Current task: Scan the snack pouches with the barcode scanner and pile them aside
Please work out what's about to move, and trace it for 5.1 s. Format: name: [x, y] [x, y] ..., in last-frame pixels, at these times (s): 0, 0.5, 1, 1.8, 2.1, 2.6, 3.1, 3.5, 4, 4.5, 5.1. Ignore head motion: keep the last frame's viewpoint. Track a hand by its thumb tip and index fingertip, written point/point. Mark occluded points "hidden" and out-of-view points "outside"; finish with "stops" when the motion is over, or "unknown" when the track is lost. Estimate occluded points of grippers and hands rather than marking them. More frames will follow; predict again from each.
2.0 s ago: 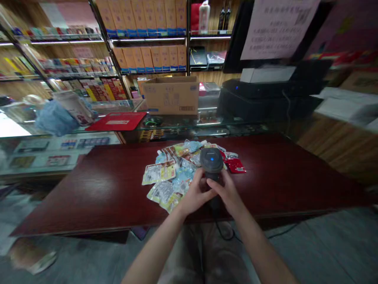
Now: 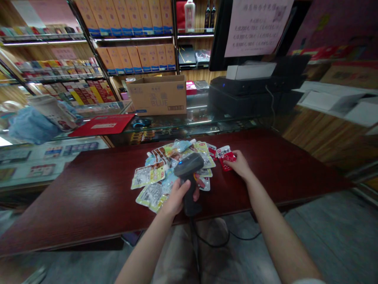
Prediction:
black barcode scanner: [189, 177] [194, 179] [193, 182] [201, 185] [201, 186] [193, 181] [189, 178] [186, 177] [187, 178] [188, 176] [197, 182]
red snack pouch: [226, 159] [232, 150] [235, 149] [237, 149] [236, 149] [245, 153] [256, 158] [266, 163] stops
yellow-green snack pouch: [203, 154] [203, 154] [203, 154] [203, 154] [203, 154] [203, 154] [203, 154] [203, 154] [205, 155] [211, 152] [238, 146]
left hand: [190, 180]/[198, 180] [194, 184]/[201, 187] [191, 187]/[199, 187] [205, 190]/[206, 193] [206, 191]/[208, 201] [190, 188]/[200, 186] [185, 185]/[198, 185] [180, 183]/[193, 180] [183, 182]/[194, 181] [185, 183]/[195, 181] [196, 189]/[204, 189]
right hand: [222, 160]/[230, 154] [230, 152]/[236, 147] [234, 149]/[238, 144] [235, 148]/[239, 143] [234, 148]/[240, 144] [243, 150]/[253, 145] unknown

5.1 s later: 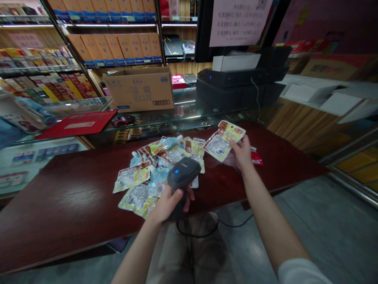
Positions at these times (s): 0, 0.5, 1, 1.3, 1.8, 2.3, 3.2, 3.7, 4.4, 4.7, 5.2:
black barcode scanner: [182, 181] [185, 183] [174, 170] [174, 156] [170, 157] [168, 153] [172, 166] [174, 168] [170, 163] [170, 162] [169, 157]
yellow-green snack pouch: [224, 141] [222, 142] [239, 147] [246, 153] [251, 160] [251, 160] [251, 160] [251, 160] hidden hidden hidden
yellow-green snack pouch: [196, 151] [196, 151] [196, 151] [196, 151] [194, 158] [204, 160] [228, 145] [229, 146] [237, 151] [239, 154] [246, 160]
left hand: [181, 190]/[190, 188] [183, 191]/[193, 193] [171, 174]/[184, 182] [167, 153]/[185, 167] [163, 155]/[181, 167] [166, 152]/[180, 160] [167, 167]/[181, 171] [169, 168]/[180, 181] [166, 165]/[179, 168] [165, 162]/[178, 168] [163, 156]/[178, 156]
right hand: [229, 140]/[234, 136] [227, 140]/[233, 138] [242, 140]/[248, 138] [251, 147]/[254, 145] [203, 153]/[206, 153] [209, 149]/[213, 147] [236, 139]/[241, 138] [238, 138]/[241, 138] [245, 143]/[249, 141] [247, 149]/[255, 145] [204, 143]/[210, 140]

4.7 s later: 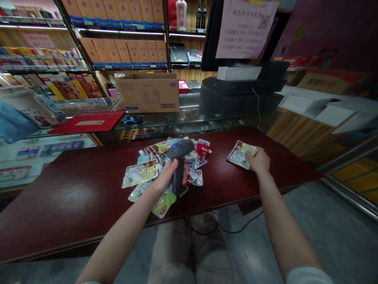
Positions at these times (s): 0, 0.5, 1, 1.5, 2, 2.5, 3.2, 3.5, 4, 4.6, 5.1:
black barcode scanner: [179, 159] [179, 154] [183, 151] [183, 155] [192, 160] [197, 165] [195, 164] [192, 160] [189, 158] [185, 156] [185, 156]
yellow-green snack pouch: [242, 155] [251, 155] stops
red snack pouch: [203, 148] [203, 148] [201, 148] [205, 148] [227, 137] [231, 139] [231, 141] [236, 147] [239, 152] [231, 152] [223, 152]
left hand: [176, 158]/[185, 165] [175, 152]/[186, 155] [182, 147]/[193, 160] [181, 154]/[190, 162] [193, 161]/[199, 174] [201, 167]/[201, 174] [198, 165]/[201, 178] [192, 162]/[200, 170] [189, 160]/[198, 161] [183, 156]/[195, 158] [184, 156]/[195, 157]
right hand: [248, 152]/[255, 149] [208, 145]/[213, 143] [200, 150]/[206, 143] [206, 152]/[209, 146] [225, 137]/[226, 136] [231, 137]/[231, 137] [231, 139]/[232, 137] [237, 145]/[241, 141] [243, 148]/[251, 142] [211, 142]/[213, 139] [206, 146]/[207, 143]

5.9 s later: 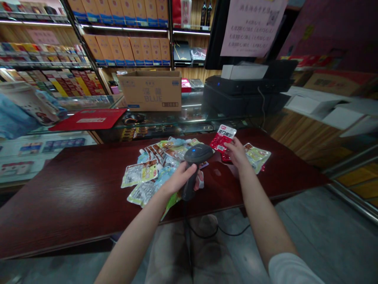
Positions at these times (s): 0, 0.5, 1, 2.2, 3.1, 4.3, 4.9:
black barcode scanner: [196, 164] [196, 165] [186, 156] [184, 155] [189, 160] [181, 145] [177, 148]
red snack pouch: [223, 138] [223, 139] [236, 143] [235, 151] [235, 151] hidden hidden
yellow-green snack pouch: hidden hidden [204, 152] [205, 144] [214, 134] [237, 154] [238, 156]
left hand: [196, 164]/[201, 179] [198, 166]/[201, 177] [186, 153]/[197, 164] [186, 151]/[191, 167] [191, 155]/[195, 171] [182, 137]/[192, 147] [175, 141]/[187, 155]
right hand: [223, 143]/[227, 139] [223, 143]/[226, 140] [238, 143]/[240, 140] [211, 146]/[213, 143] [214, 141]/[219, 137] [246, 154]/[244, 149] [187, 152]/[190, 153]

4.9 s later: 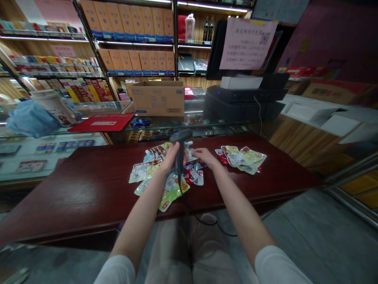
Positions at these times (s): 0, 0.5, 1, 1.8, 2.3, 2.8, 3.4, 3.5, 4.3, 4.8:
black barcode scanner: [180, 148] [183, 149] [191, 155] [191, 156] [179, 148] [167, 152] [161, 157] [162, 157] [177, 157] [204, 157]
yellow-green snack pouch: [190, 155] [204, 143] [219, 139] [220, 139] [234, 150] [243, 156] [233, 155] [233, 155] [233, 155] hidden
light blue spouted pouch: hidden hidden hidden hidden [192, 157] [192, 157] [182, 157] [182, 157] [208, 141] [233, 145]
left hand: [179, 141]/[188, 154] [182, 144]/[190, 155] [193, 151]/[199, 160] [193, 152]/[198, 168] [180, 143]/[187, 149] [164, 148]/[175, 152] [158, 153]/[170, 157] [159, 153]/[171, 158] [178, 152]/[186, 160] [208, 152]/[210, 161]
right hand: [189, 152]/[191, 154] [211, 149]/[215, 148] [222, 146]/[225, 143] [223, 146]/[224, 142] [246, 153]/[244, 147] [249, 156]/[249, 154] [181, 161]/[186, 156] [182, 163]/[187, 157] [207, 149]/[216, 142] [232, 148]/[238, 145]

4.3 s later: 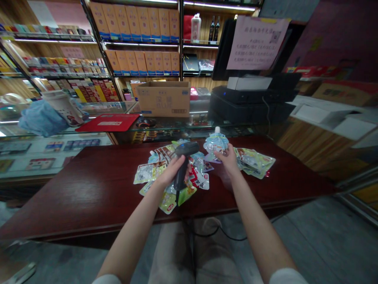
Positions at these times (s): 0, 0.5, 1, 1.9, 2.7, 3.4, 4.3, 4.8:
black barcode scanner: [184, 159] [211, 160] [209, 163] [194, 152] [193, 151] [191, 153] [197, 159] [197, 159]
light blue spouted pouch: [216, 144] [241, 149] [241, 150] [248, 154] stops
light blue spouted pouch: hidden hidden hidden hidden [202, 158] [202, 158] [222, 147] [222, 147]
left hand: [185, 155]/[192, 162] [216, 155]/[217, 164] [214, 158]/[214, 167] [194, 147]/[204, 154] [193, 146]/[202, 152] [193, 146]/[200, 152] [201, 151]/[203, 162] [202, 152]/[203, 162]
right hand: [214, 152]/[222, 145] [240, 151]/[245, 148] [241, 152]/[248, 150] [250, 153]/[259, 148] [243, 154]/[254, 145] [201, 162]/[204, 155] [224, 148]/[230, 143] [224, 147]/[229, 142]

